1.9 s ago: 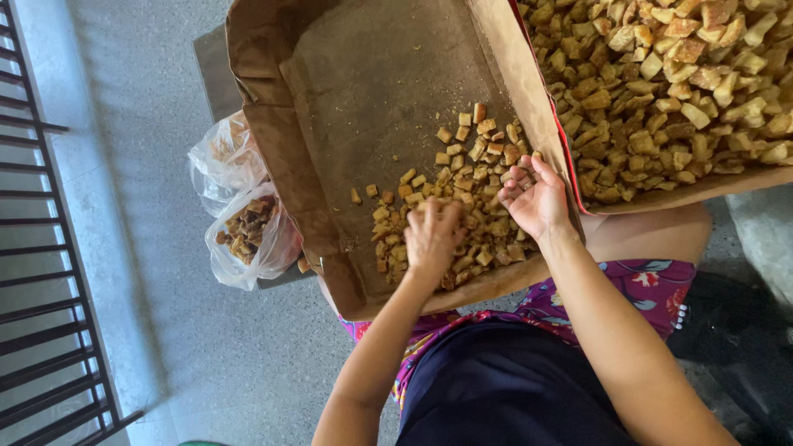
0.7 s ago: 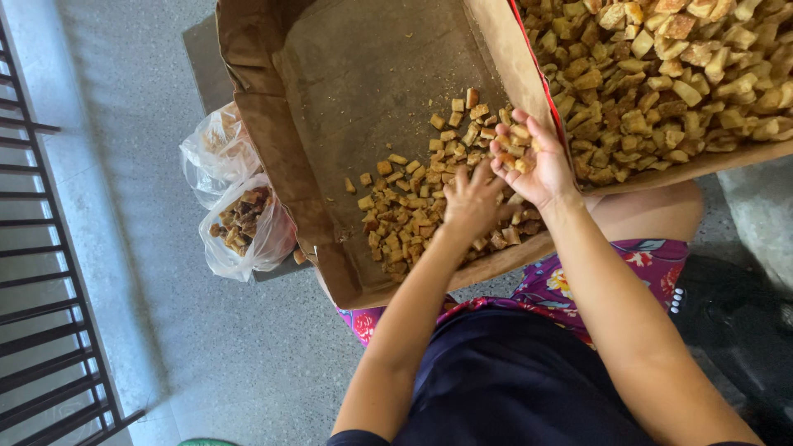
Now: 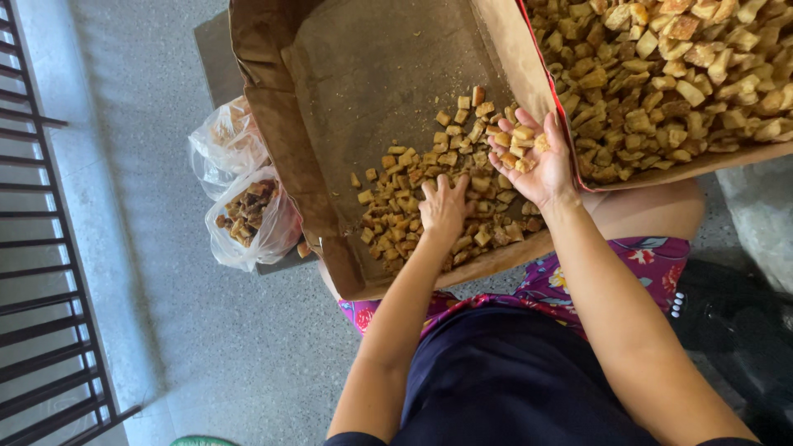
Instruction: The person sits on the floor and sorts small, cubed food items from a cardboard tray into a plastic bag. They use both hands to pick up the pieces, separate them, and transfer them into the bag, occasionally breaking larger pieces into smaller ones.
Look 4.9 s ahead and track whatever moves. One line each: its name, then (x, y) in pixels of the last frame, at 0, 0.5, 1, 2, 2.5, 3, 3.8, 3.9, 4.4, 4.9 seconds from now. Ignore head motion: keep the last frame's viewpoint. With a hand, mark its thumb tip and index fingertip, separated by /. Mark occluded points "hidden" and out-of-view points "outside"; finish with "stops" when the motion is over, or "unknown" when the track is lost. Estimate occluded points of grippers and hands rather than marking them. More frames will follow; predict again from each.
handful of golden food cubes: (517, 146) (506, 152) (498, 160) (496, 158) (497, 161) (498, 159) (503, 165) (504, 165) outside hidden
left hand: (473, 207)/(464, 176) (455, 167)/(457, 157) (449, 243)/(416, 210) (434, 178)/(432, 174) (404, 196)/(388, 171) (413, 193)/(408, 187) (452, 163)/(461, 143) (425, 173)/(431, 156) (412, 226)/(411, 211) (474, 152)/(453, 112)
right hand: (553, 114)/(521, 113) (548, 120)/(511, 118) (518, 134)/(496, 131) (519, 137)/(497, 130) (520, 136)/(498, 135) (524, 140)/(500, 130) (530, 138)/(505, 136) (530, 136)/(508, 134) outside (558, 92)/(562, 79)

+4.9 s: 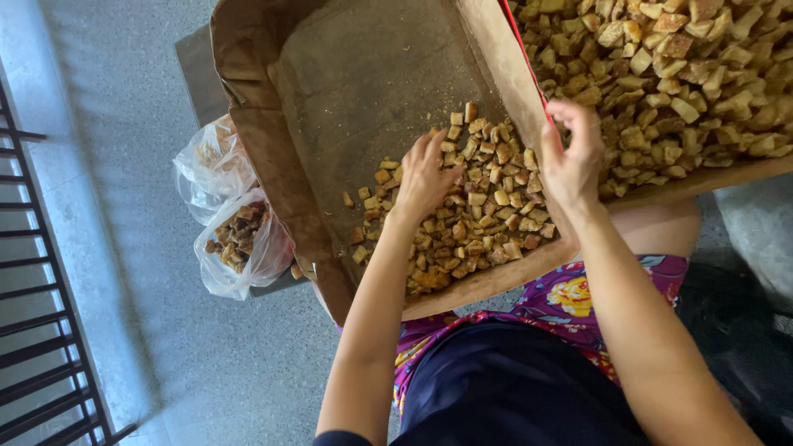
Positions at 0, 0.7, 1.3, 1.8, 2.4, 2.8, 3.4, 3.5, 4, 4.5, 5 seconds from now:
handful of golden food cubes: hidden hidden hidden hidden hidden hidden (444, 198) (448, 198) (463, 197) (475, 189) (482, 185)
left hand: (463, 171)/(440, 131) (533, 221)/(516, 164) (552, 246)/(527, 187) (501, 171)/(485, 148) (421, 201)/(424, 192) (447, 190)/(425, 159) (434, 198)/(433, 180) (421, 194)/(422, 187) (447, 197)/(449, 179) (445, 240)/(429, 212) (428, 218)/(424, 204)
right hand: (544, 114)/(548, 102) (539, 140)/(524, 119) (542, 144)/(526, 127) (543, 143)/(529, 125) (530, 142)/(518, 136) (468, 243)/(470, 182) (467, 178)/(444, 184) (467, 168)/(459, 188) (482, 168)/(451, 169) (495, 162)/(472, 163) (512, 159)/(486, 153)

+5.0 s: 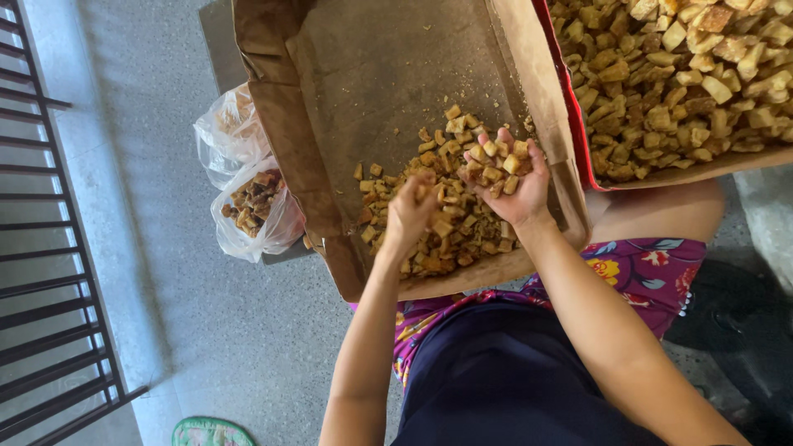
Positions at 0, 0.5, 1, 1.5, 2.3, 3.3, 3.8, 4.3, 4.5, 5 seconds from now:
handful of golden food cubes: (498, 165) (489, 170) (576, 95) hidden hidden hidden hidden hidden hidden hidden
handful of golden food cubes: hidden hidden hidden hidden hidden (482, 139) (513, 160) (523, 155) (507, 157) (473, 182)
left hand: (441, 197)/(438, 183) (458, 159)/(457, 145) (378, 214)/(370, 200) (386, 223)/(363, 198) (455, 153)/(458, 102) (474, 157)/(490, 116) (430, 182)/(417, 147) (441, 198)/(420, 179) (384, 161)/(395, 161) (458, 162)/(472, 157)
right hand: (530, 139)/(504, 132) (510, 143)/(482, 139) (597, 53)/(582, 61) unknown

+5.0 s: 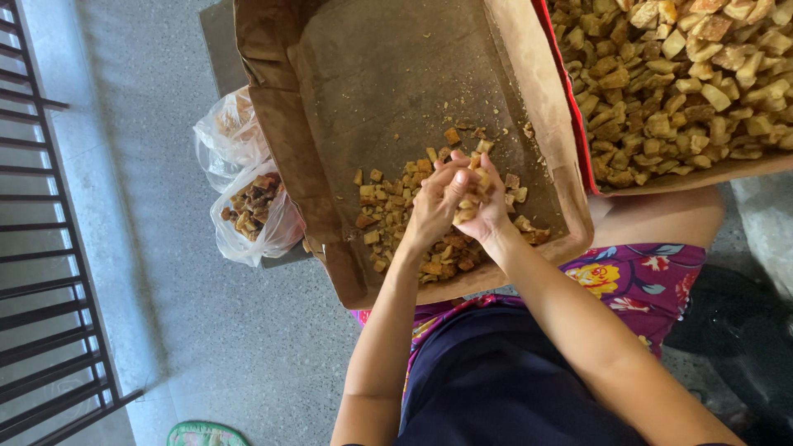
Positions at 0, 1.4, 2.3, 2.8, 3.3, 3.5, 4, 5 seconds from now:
shallow brown paper-lined cardboard tray: (409, 120) (407, 100) stops
handful of golden food cubes: hidden hidden (452, 204) (472, 183) (504, 164) (507, 165) (495, 166) (503, 168)
left hand: (457, 174)/(471, 168) (393, 245)/(368, 207) (426, 213)/(425, 192) (435, 164)/(450, 163) (466, 193)/(447, 159) (463, 211)/(442, 173) (405, 181)/(403, 172) (432, 165)/(423, 148)
right hand: (489, 155)/(455, 157) (514, 224)/(518, 186) (464, 182)/(456, 180) (491, 145)/(455, 161) (538, 135)/(509, 133) (538, 135)/(510, 133) (528, 136)/(498, 134) (532, 143)/(505, 134)

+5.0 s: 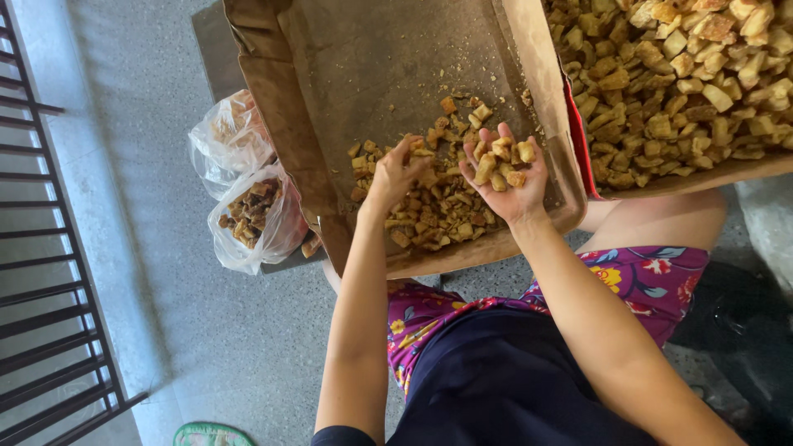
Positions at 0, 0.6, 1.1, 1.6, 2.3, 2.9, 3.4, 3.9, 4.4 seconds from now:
handful of golden food cubes: (502, 162) (492, 166) (650, 61) hidden hidden hidden hidden hidden hidden
handful of golden food cubes: hidden hidden hidden hidden hidden hidden (462, 150) (492, 146) (537, 129)
left hand: (430, 159)/(421, 142) (439, 170)/(440, 137) (400, 200)/(396, 186) (348, 178)/(342, 159) (361, 156)/(356, 146) (385, 159)/(383, 149) (435, 154)/(443, 129) (464, 148)/(474, 134) (409, 195)/(408, 179)
right hand: (531, 137)/(504, 127) (519, 137)/(493, 136) (715, 4)/(675, 10) (688, 9)/outside (505, 168)/(500, 130) (512, 156)/(515, 140) (477, 160)/(480, 145) (510, 122)/(486, 126) (571, 92)/(553, 108)

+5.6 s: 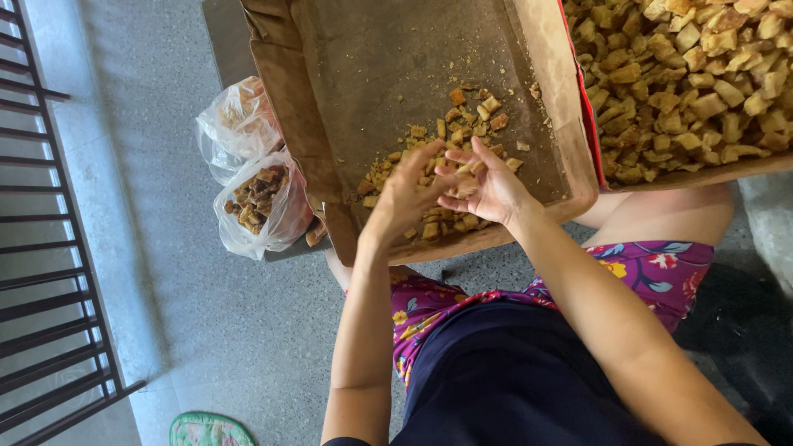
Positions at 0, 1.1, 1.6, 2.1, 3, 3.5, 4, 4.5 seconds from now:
handful of golden food cubes: (463, 180) (508, 151) (507, 152) (517, 151) (525, 141) (511, 154) (525, 152) hidden
left hand: (444, 174)/(433, 144) (375, 219)/(349, 180) (382, 201)/(373, 189) (444, 155)/(437, 129) (427, 174)/(423, 160) (494, 153)/(497, 125) (431, 210)/(431, 194) (479, 193)/(485, 171)
right hand: (478, 142)/(457, 159) (524, 125)/(508, 130) (533, 129)/(507, 125) (534, 125)/(518, 127) (556, 121)/(528, 112) (549, 123)/(505, 119) (546, 115)/(531, 119) unknown

